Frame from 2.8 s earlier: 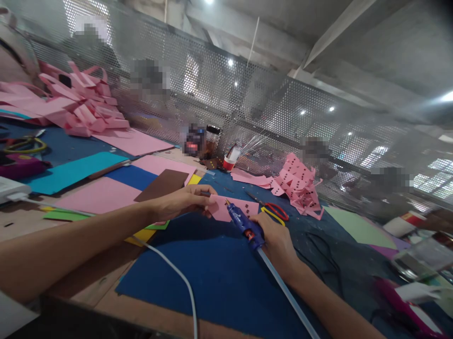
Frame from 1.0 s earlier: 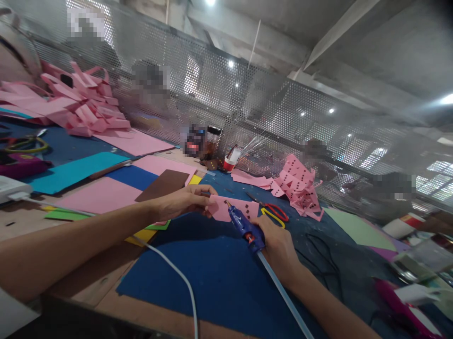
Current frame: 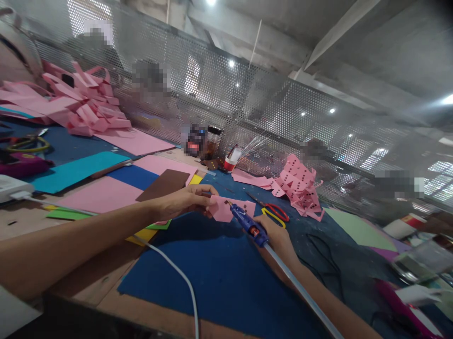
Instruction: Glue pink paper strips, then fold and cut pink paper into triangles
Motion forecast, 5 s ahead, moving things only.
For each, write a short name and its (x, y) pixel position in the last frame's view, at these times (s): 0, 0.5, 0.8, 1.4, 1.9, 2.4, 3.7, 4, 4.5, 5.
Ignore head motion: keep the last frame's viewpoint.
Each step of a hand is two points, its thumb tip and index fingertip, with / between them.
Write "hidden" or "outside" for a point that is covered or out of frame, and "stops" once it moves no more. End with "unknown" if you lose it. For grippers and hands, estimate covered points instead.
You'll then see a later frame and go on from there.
right hand: (252, 233)/(248, 227) (252, 231)/(249, 226) (250, 232)/(250, 228) (246, 228)/(250, 232) stops

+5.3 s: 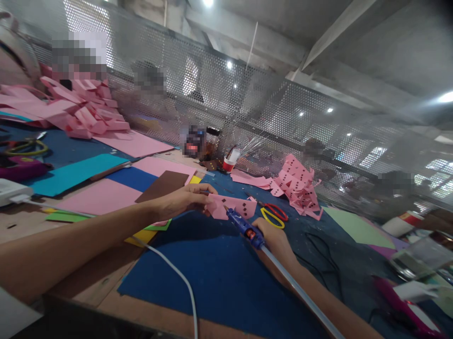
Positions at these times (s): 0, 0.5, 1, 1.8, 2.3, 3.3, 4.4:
pink notched paper strip with dark diamonds: (232, 206) (232, 206) (232, 206) (231, 205) (224, 192) (201, 172) (202, 173)
left hand: (214, 202)/(215, 198) (214, 201)/(215, 198) (214, 201)/(216, 199) (214, 200)/(215, 197) (210, 188)/(208, 186) (189, 170)/(185, 171) (191, 172)/(186, 172)
right hand: (249, 235)/(251, 234) (251, 236)/(251, 235) (253, 237)/(252, 236) (252, 236)/(252, 234) (245, 228)/(254, 237) (239, 211)/(242, 215) (239, 210)/(244, 217)

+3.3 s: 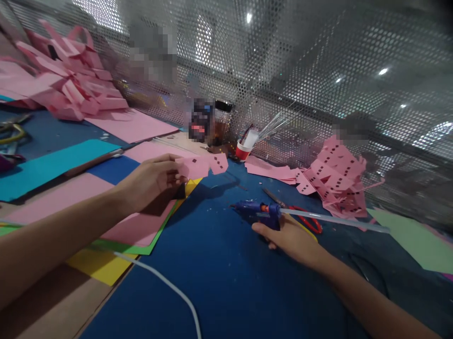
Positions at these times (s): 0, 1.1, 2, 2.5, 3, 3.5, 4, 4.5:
pink notched paper strip with dark diamonds: (202, 166) (204, 167) (232, 219) (234, 220) (234, 223) (236, 219) stops
left hand: (185, 164)/(180, 164) (187, 167)/(182, 166) (215, 214)/(216, 209) (214, 214)/(213, 209) (215, 216)/(215, 212) (212, 212)/(212, 206) stops
right hand: (254, 224)/(258, 227) (255, 223)/(260, 230) (257, 258)/(261, 261) (258, 258)/(266, 264) (257, 258)/(267, 265) (256, 274)/(272, 280) (258, 272)/(271, 279) (257, 272)/(269, 276)

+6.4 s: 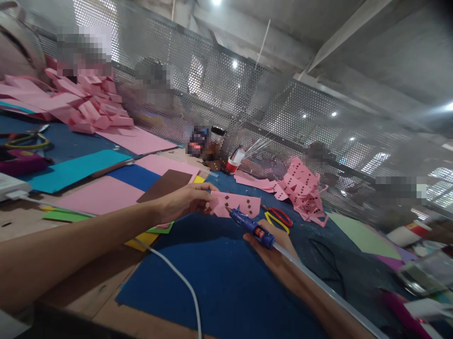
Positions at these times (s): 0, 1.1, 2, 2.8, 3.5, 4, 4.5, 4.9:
pink notched paper strip with dark diamonds: (235, 204) (234, 201) (234, 201) (234, 201) (234, 201) (233, 201) (233, 199) (223, 180)
left hand: (217, 199)/(218, 198) (217, 197)/(216, 194) (216, 197)/(216, 194) (216, 196)/(215, 193) (217, 196)/(215, 193) (217, 196)/(216, 193) (216, 196)/(216, 193) (206, 181)/(202, 179)
right hand: (246, 235)/(254, 240) (247, 236)/(255, 241) (248, 237)/(257, 242) (249, 237)/(258, 242) (251, 237)/(258, 242) (250, 238)/(260, 243) (250, 232)/(254, 243) (249, 224)/(251, 229)

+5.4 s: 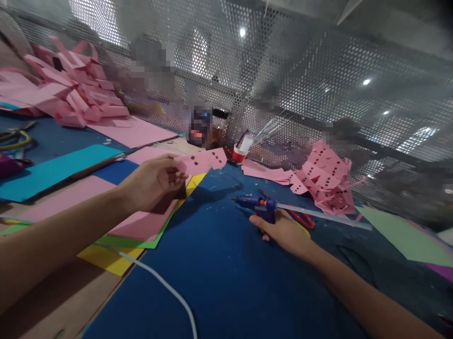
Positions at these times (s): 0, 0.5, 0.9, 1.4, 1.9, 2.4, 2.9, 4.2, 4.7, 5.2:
pink notched paper strip with dark diamonds: (200, 162) (199, 163) (201, 164) (201, 165) (205, 169) (229, 203) (233, 211) (235, 214) stops
left hand: (185, 164)/(180, 164) (183, 163)/(180, 163) (184, 164)/(181, 164) (185, 164)/(182, 165) (190, 169)/(188, 168) (210, 198)/(209, 197) (213, 205)/(214, 202) stops
right hand: (251, 216)/(254, 218) (247, 214)/(250, 218) (247, 214)/(251, 219) (247, 213)/(250, 219) (249, 213)/(254, 217) (257, 249)/(265, 251) (268, 265)/(261, 255) (273, 269)/(263, 259) stops

